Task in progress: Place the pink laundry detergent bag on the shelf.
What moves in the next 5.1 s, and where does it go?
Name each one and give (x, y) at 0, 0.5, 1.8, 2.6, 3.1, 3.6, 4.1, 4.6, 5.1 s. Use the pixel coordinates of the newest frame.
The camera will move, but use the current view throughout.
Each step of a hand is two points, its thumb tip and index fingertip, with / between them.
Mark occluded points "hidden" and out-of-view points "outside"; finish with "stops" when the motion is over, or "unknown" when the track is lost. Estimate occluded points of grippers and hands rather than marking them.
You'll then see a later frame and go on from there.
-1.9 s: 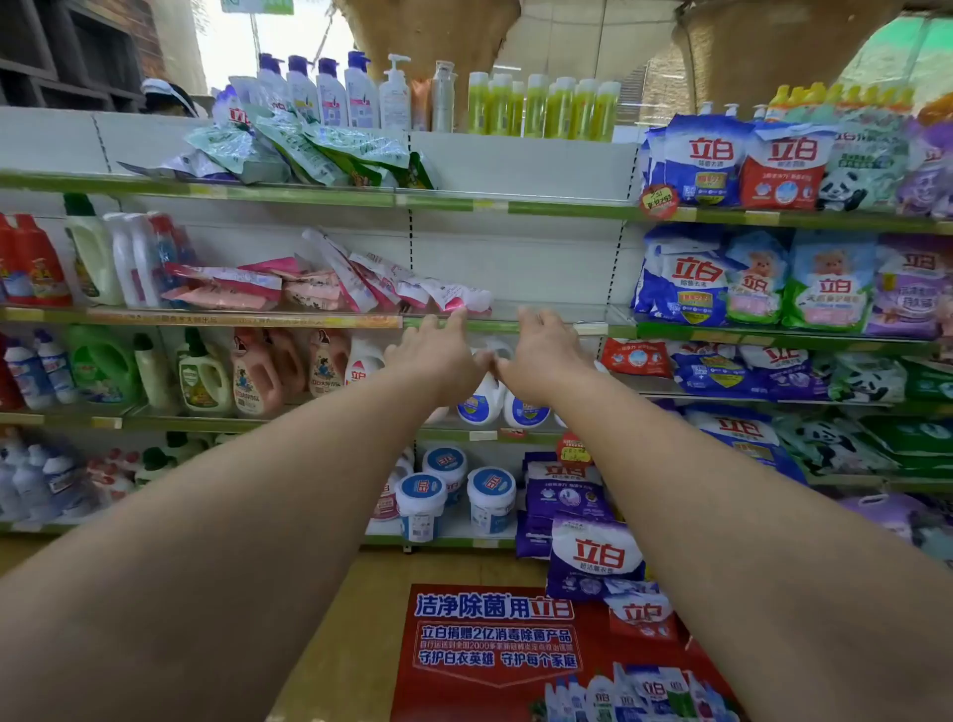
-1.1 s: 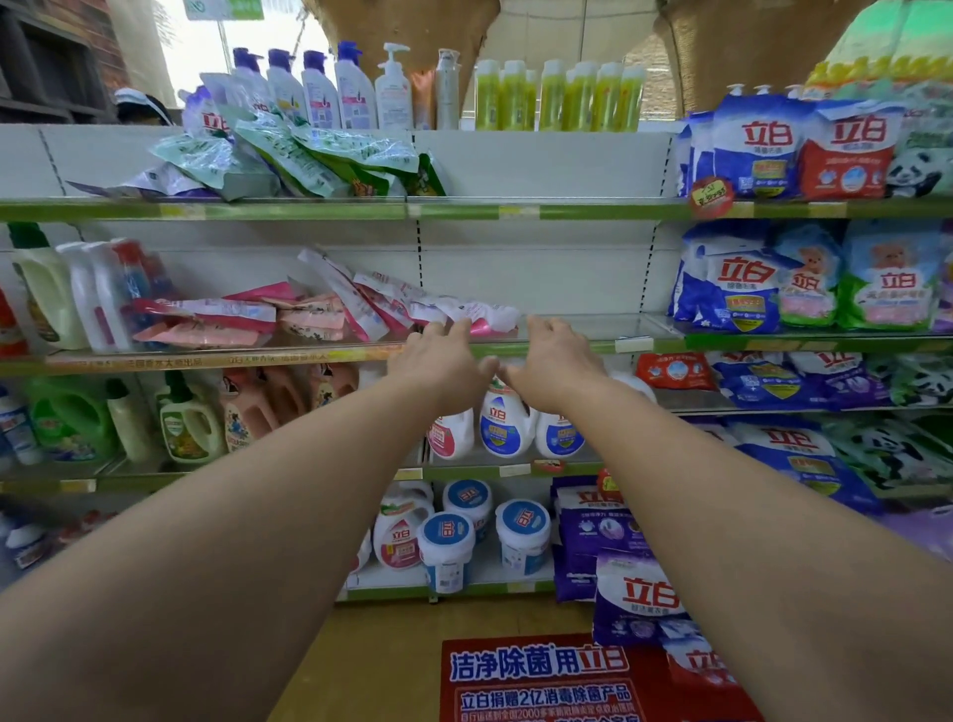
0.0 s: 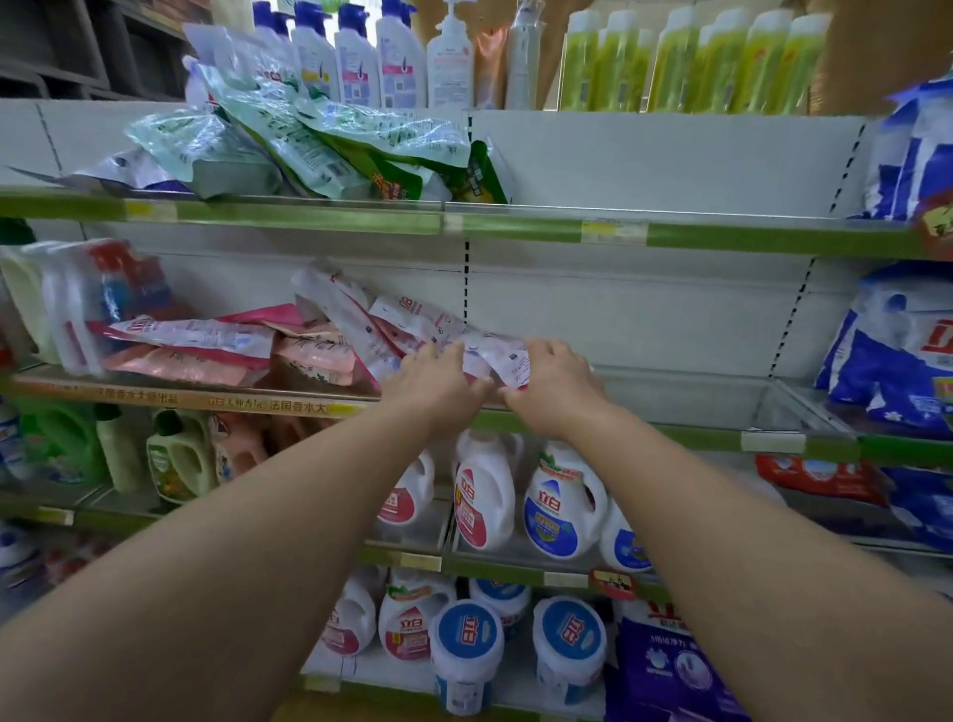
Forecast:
pink laundry detergent pouch: (497, 359) (497, 359) (497, 359) (497, 359) (497, 359) (545, 365) (562, 355) (563, 340) (574, 325)
left hand: (489, 372)/(456, 331) (484, 311)/(463, 284) (513, 351)/(493, 333) (494, 379)/(513, 342) (486, 365)/(510, 338) (505, 354)/(515, 351) (539, 323)/(538, 327) (507, 313)/(475, 294) (563, 332)/(559, 335)
right hand: (498, 382)/(525, 340) (481, 314)/(509, 293) (515, 359)/(538, 331) (512, 393)/(530, 344) (525, 388)/(535, 357) (569, 396)/(573, 372) (572, 355)/(569, 338) (598, 321)/(597, 331) (613, 323)/(608, 325)

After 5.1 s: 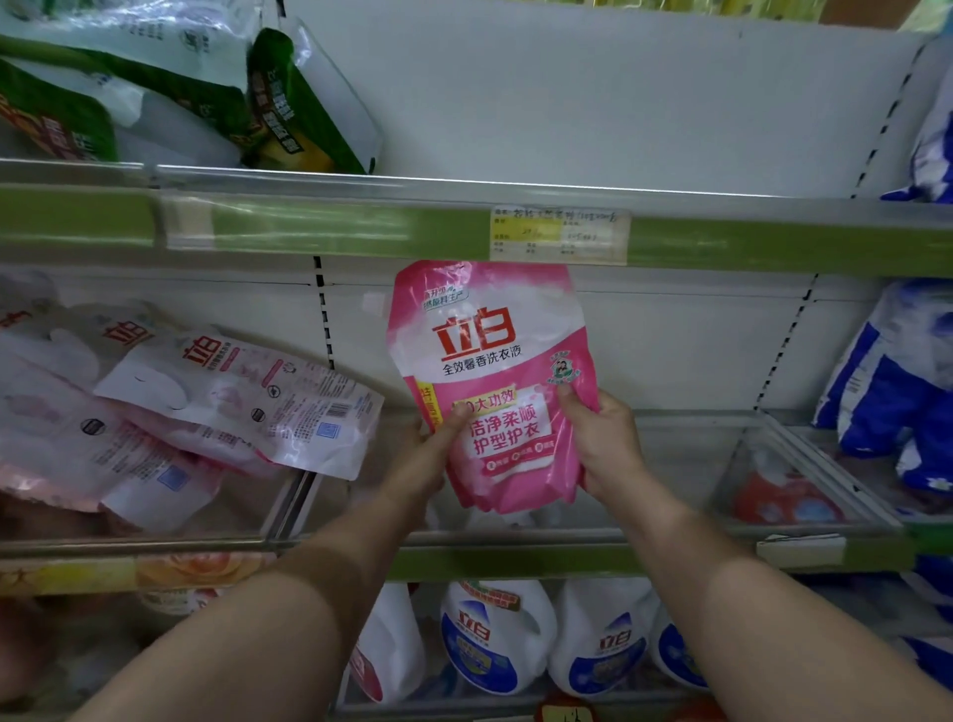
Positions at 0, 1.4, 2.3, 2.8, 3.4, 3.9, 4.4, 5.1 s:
pink laundry detergent pouch: (493, 384) (512, 396) (588, 397) (751, 395) (754, 392) (748, 378) (736, 357) (711, 349)
left hand: (473, 406)/(469, 403) (490, 497)/(474, 457) (554, 429)/(556, 431) (715, 415)/(715, 424) (727, 413)/(712, 440) (720, 403)/(706, 410) (735, 412)/(715, 399) (697, 398)/(668, 383)
right hand: (557, 384)/(549, 388) (521, 486)/(528, 462) (666, 412)/(640, 422) (817, 410)/(791, 410) (824, 420)/(779, 438) (815, 418)/(785, 424) (781, 380)/(762, 387) (741, 397)/(759, 366)

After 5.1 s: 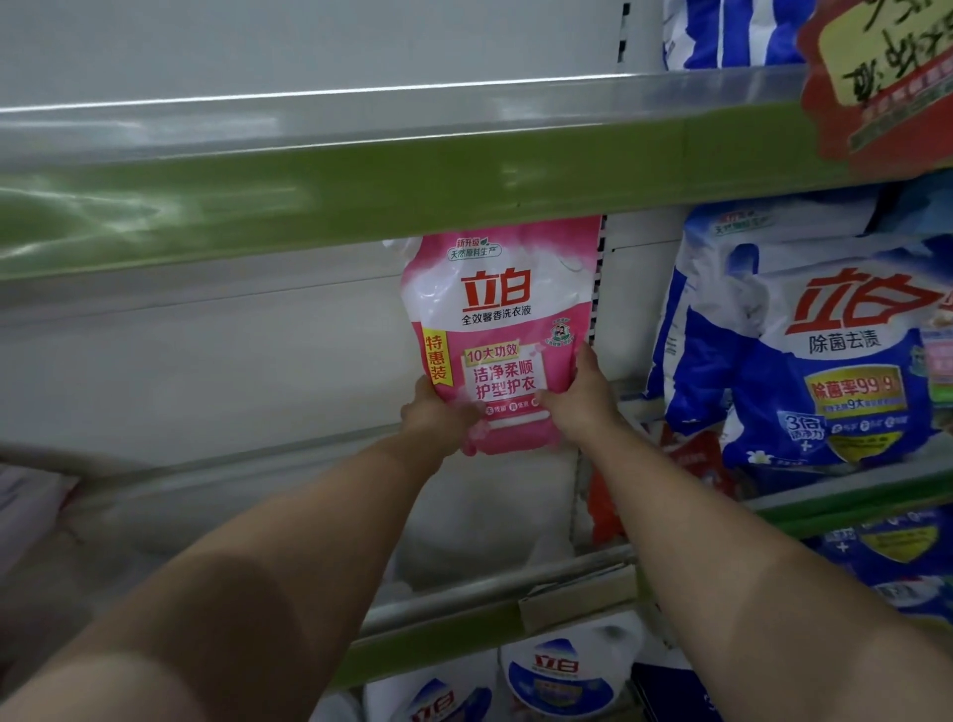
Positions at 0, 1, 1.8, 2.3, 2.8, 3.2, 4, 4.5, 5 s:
pink laundry detergent pouch: (22, 514) (22, 514) (22, 514) (22, 514) (37, 468) (44, 453) (253, 399) (258, 398) (261, 385)
left hand: (482, 398)/(456, 382) (476, 422)/(444, 423) (139, 571)/(149, 592) outside outside outside outside outside outside/(5, 552)
right hand: (536, 386)/(558, 342) (525, 413)/(533, 417) (183, 565)/(208, 558) outside outside outside (68, 506)/(73, 507) (147, 426)/(127, 458) (191, 422)/(170, 457)

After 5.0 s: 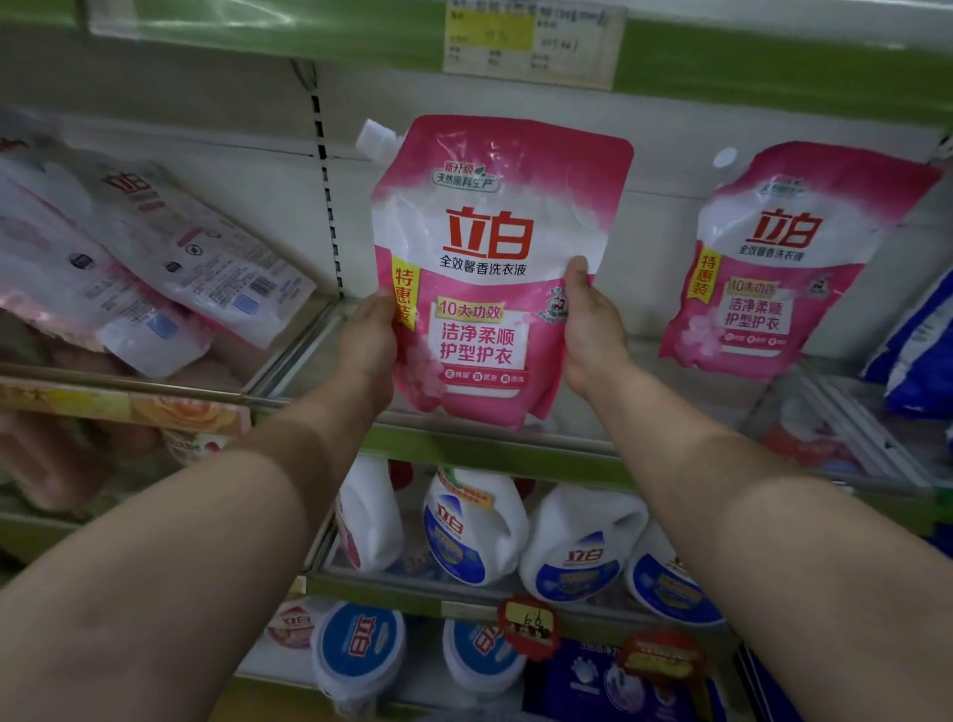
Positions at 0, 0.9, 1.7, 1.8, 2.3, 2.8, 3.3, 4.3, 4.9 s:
pink laundry detergent pouch: (491, 271) (499, 274) (774, 285) (782, 287) (762, 292) (752, 292) (748, 291) (767, 289) (777, 303)
left hand: (398, 292)/(425, 308) (401, 313)/(427, 325) (674, 312)/(698, 328) (685, 313)/(714, 327) (691, 310)/(716, 322) (684, 367)/(684, 364) (668, 368)/(670, 364) (702, 362)/(668, 357) (586, 359)/(572, 351)
right hand: (567, 256)/(532, 280) (581, 340)/(555, 353) (857, 343)/(832, 348) (864, 342)/(840, 346) (862, 332)/(836, 339) (840, 371)/(809, 366) (843, 371)/(820, 371) (796, 370)/(805, 374) (654, 362)/(661, 359)

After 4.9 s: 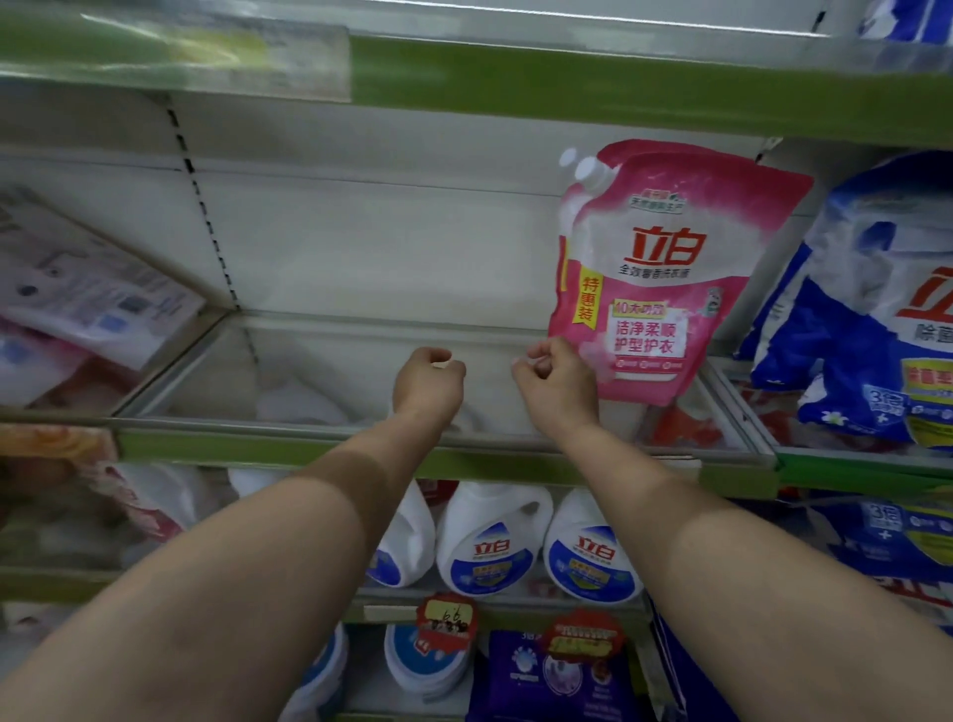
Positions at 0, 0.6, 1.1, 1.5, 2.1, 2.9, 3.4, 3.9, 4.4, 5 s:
pink laundry detergent pouch: (82, 283) (82, 283) (82, 283) (82, 283) (68, 271) (201, 253) (240, 277) (276, 273) (289, 276) (283, 281)
left hand: (454, 358)/(447, 351) (190, 358)/(173, 358) (87, 347)/(65, 351) (49, 342)/(57, 351) (31, 356)/(10, 360) (128, 316)/(120, 315) (147, 276)/(182, 300) (158, 267)/(211, 289) (165, 219)/(203, 245) (165, 295)/(207, 313)
right hand: (515, 356)/(524, 353) (245, 368)/(295, 337) (127, 361)/(183, 319) (72, 370)/(135, 319) (58, 345)/(94, 281) (200, 349)/(195, 320) (229, 259)/(252, 283) (302, 244)/(287, 269) (318, 255)/(303, 281) (332, 321)/(319, 334)

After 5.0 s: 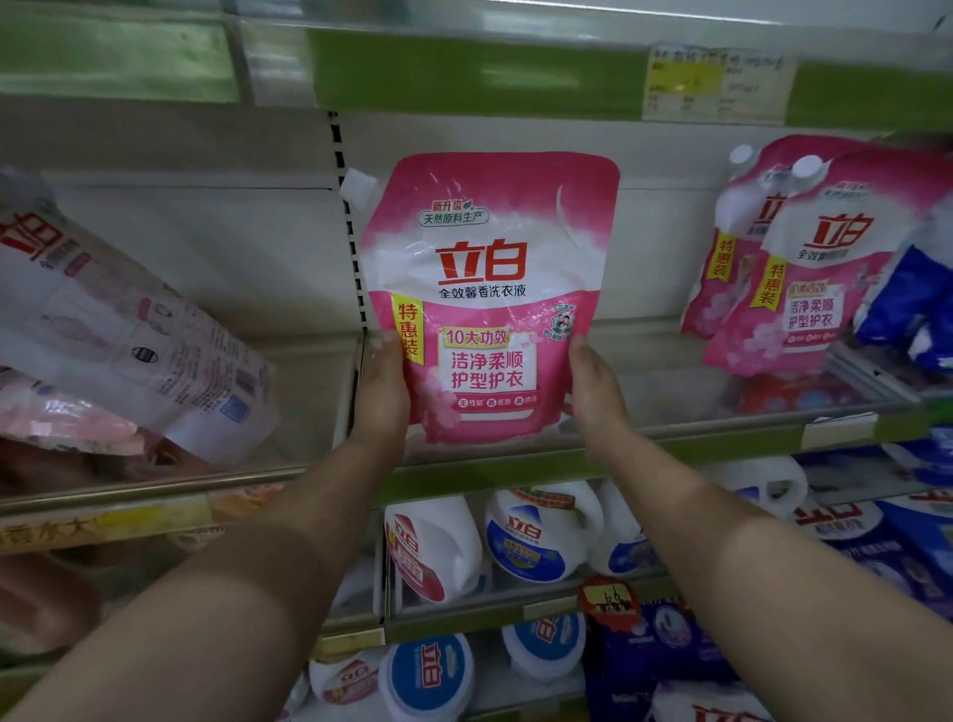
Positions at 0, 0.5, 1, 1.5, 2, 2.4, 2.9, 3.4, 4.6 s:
pink laundry detergent pouch: (487, 298) (539, 291) (758, 283) (861, 287) (854, 285) (835, 277) (841, 282) (854, 285) (857, 286)
left hand: (394, 326)/(436, 340) (445, 325)/(474, 341) (662, 315)/(685, 326) (771, 303)/(784, 313) (882, 374)/(809, 320) (832, 364)/(777, 315) (838, 377)/(789, 322) (828, 365)/(790, 325) (799, 336)/(777, 325)
right hand: (574, 332)/(544, 347) (624, 328)/(597, 344) (838, 316)/(802, 326) (928, 317)/(890, 334) (917, 314)/(878, 321) (903, 309)/(864, 319) (909, 309)/(864, 323) (898, 350)/(900, 344) (860, 338)/(872, 330)

